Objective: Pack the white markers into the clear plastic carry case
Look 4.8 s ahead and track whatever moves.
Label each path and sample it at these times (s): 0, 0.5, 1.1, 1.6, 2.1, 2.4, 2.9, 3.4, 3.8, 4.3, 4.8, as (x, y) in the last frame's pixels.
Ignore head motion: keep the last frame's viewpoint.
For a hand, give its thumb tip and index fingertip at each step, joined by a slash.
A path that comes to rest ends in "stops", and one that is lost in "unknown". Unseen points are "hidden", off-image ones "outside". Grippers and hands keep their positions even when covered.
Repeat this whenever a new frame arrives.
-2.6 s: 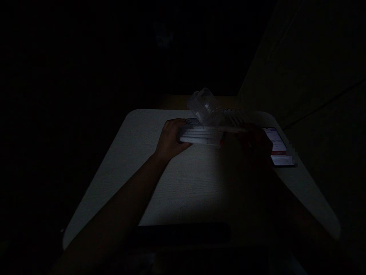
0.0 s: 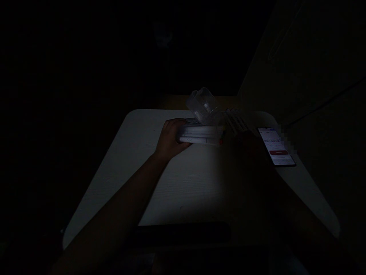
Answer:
white marker: (232, 123) (234, 125) (240, 127) (254, 128) (244, 129) (239, 130) (220, 130) (216, 132) (212, 131) (207, 131) (202, 130)
right hand: (239, 140)/(237, 140) (241, 141)/(239, 135) (255, 128)/(252, 123) (290, 120)/(291, 110) unknown

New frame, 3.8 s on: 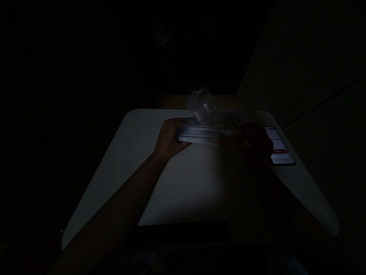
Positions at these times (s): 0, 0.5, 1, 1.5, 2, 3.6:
white marker: (212, 131) (206, 130) (201, 129) stops
right hand: (234, 135)/(235, 131) (228, 133)/(229, 128) (226, 136)/(220, 128) (231, 133)/(229, 117) (230, 136)/(228, 134) (237, 129)/(239, 125)

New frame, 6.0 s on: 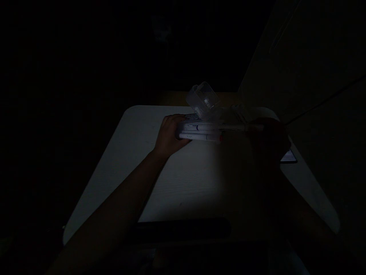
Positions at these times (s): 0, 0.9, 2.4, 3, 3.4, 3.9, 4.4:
white marker: (225, 128) (214, 130) (209, 131) (205, 132) (202, 133) stops
right hand: (248, 128)/(253, 121) (238, 134)/(238, 131) (230, 136)/(228, 129) (227, 138)/(227, 133) (224, 138)/(221, 138) (246, 129)/(244, 123) (244, 133)/(243, 132)

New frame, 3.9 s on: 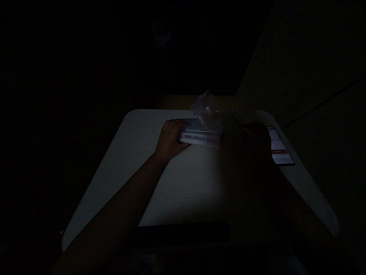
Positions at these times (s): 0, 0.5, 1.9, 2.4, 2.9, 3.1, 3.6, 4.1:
white marker: (242, 125) (242, 124) (252, 134) (248, 134) (244, 134) (236, 135) (218, 136) (209, 136)
right hand: (244, 132)/(242, 126) (243, 136)/(242, 134) (283, 119)/(280, 116) unknown

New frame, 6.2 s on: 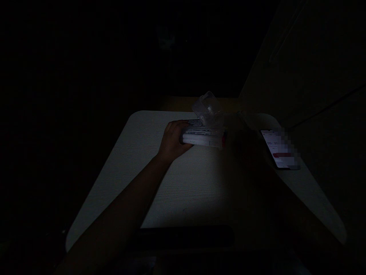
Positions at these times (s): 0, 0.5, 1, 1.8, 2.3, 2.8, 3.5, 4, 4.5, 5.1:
white marker: (242, 122) (242, 122) (242, 122) (249, 122) (254, 121) (253, 128) (239, 130) (234, 127) (226, 125) (207, 128)
right hand: (237, 142)/(239, 132) (237, 141)/(238, 141) (246, 140)/(246, 135) unknown

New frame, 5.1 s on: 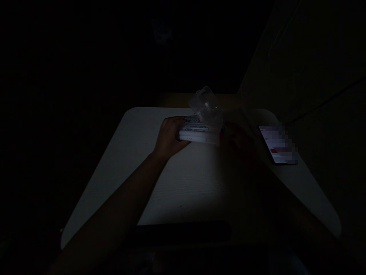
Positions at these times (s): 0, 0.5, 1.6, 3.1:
right hand: (229, 139)/(225, 122) (226, 141)/(224, 123) (223, 142)/(220, 138) (218, 147)/(211, 139)

